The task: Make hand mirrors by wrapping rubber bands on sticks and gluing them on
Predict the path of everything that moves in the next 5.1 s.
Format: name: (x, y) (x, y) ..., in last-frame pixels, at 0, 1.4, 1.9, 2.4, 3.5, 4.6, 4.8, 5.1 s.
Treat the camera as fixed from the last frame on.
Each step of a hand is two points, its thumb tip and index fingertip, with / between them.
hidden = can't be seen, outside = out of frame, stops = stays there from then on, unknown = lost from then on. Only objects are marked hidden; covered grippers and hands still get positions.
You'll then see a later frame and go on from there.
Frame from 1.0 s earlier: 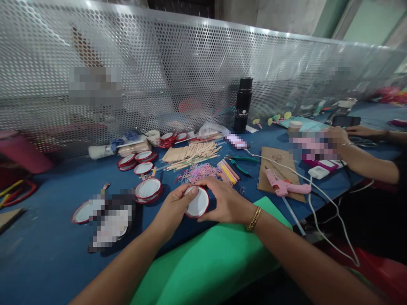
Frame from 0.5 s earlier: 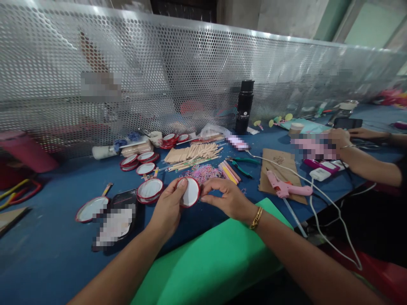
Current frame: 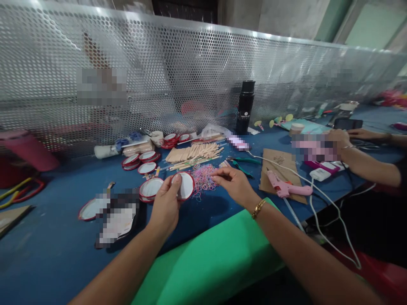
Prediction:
left hand: (184, 175)/(182, 178) (189, 185)/(192, 183) (190, 187)/(194, 187) (190, 181)/(191, 182) (184, 180)/(178, 172) (184, 177)/(182, 173) stops
right hand: (213, 178)/(210, 177) (198, 162)/(201, 167) (204, 164)/(208, 170) (191, 174)/(195, 179) (194, 189)/(189, 153) (189, 206)/(178, 171) stops

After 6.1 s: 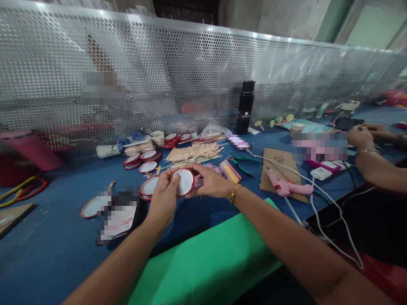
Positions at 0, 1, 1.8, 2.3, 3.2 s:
left hand: (182, 174)/(181, 173) (186, 176)/(183, 172) (187, 180)/(184, 172) stops
right hand: (186, 200)/(179, 171) (191, 176)/(191, 172) (212, 167)/(208, 165) (210, 170)/(208, 170) (214, 168)/(211, 167)

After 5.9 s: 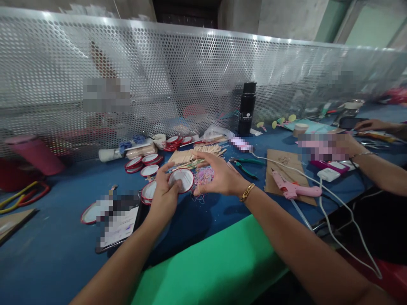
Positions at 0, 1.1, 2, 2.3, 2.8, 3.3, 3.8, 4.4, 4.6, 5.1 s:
round mirror with red rim: hidden (194, 187) (193, 184) (193, 184) (187, 181) (186, 184) (192, 186) (188, 183) stops
right hand: (193, 199)/(191, 154) (190, 212)/(185, 176) (190, 214)/(183, 174) (189, 214)/(182, 173) (187, 194)/(186, 173) (215, 158)/(213, 159) (224, 169)/(220, 168) (218, 167)/(215, 167) (211, 173)/(208, 174) (206, 172)/(205, 173)

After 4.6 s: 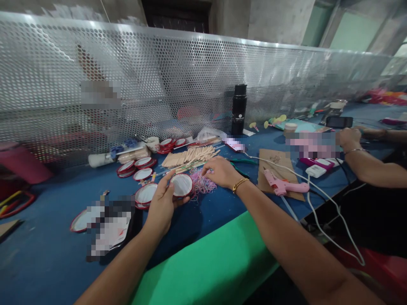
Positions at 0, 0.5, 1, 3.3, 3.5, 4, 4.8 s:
round mirror with red rim: (181, 185) (180, 185) (179, 185) (178, 180) (175, 177) (182, 180) (188, 183)
left hand: (176, 183)/(175, 171) (175, 183)/(173, 169) (175, 183)/(174, 170) (184, 183)/(184, 182) (179, 184)/(179, 174) (184, 183)/(182, 184) (183, 183)/(179, 197)
right hand: (206, 175)/(203, 176) (200, 174)/(200, 175) (205, 171)/(204, 172) (186, 187)/(175, 175) (190, 181)/(186, 154) (186, 205)/(182, 166) (182, 212)/(180, 172)

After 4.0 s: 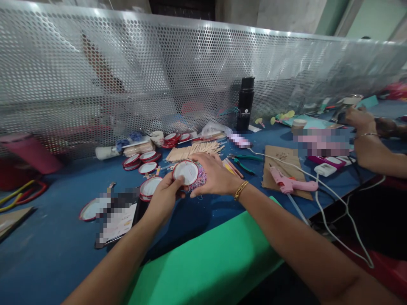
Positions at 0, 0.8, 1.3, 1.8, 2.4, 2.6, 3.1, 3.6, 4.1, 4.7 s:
round mirror with red rim: (186, 174) (192, 177) (193, 178) (192, 178) (190, 176) (186, 175) (185, 174) (192, 169) (193, 170) (193, 173)
left hand: (187, 176)/(186, 178) (187, 177)/(183, 191) (186, 178)/(185, 191) (182, 177)/(182, 191) (181, 177)/(181, 189) (179, 174)/(177, 185) (175, 175)/(174, 189) (193, 180)/(182, 160) (193, 181)/(185, 162) (195, 184)/(185, 166)
right hand: (189, 198)/(186, 160) (185, 205)/(184, 166) (184, 207)/(181, 170) (185, 204)/(183, 170) (184, 200)/(182, 168) (185, 188)/(185, 167) (193, 161)/(193, 170) (201, 167)/(200, 167) stops

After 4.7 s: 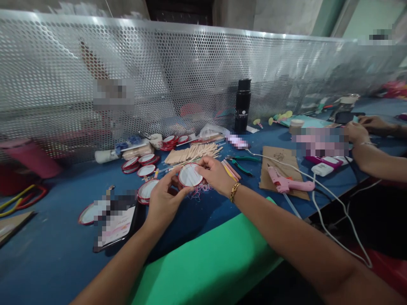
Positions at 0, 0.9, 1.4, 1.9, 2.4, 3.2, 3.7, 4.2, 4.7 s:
round mirror with red rim: (191, 175) (189, 173) (188, 172) (186, 178) (186, 179) (185, 179) (185, 184) (176, 213) (173, 212)
left hand: (193, 187)/(183, 168) (190, 185)/(182, 166) (189, 183)/(180, 164) (178, 175)/(177, 174) (167, 173)/(168, 181) (193, 188)/(184, 167) (176, 174)/(169, 161) (172, 174)/(173, 168) (169, 174)/(174, 179)
right hand: (195, 169)/(199, 171) (194, 167)/(194, 171) (196, 164)/(195, 171) (194, 169)/(194, 176) (193, 170)/(195, 177) (193, 171)/(194, 177) (192, 177)/(190, 176) (187, 202)/(182, 204) (191, 186)/(187, 187)

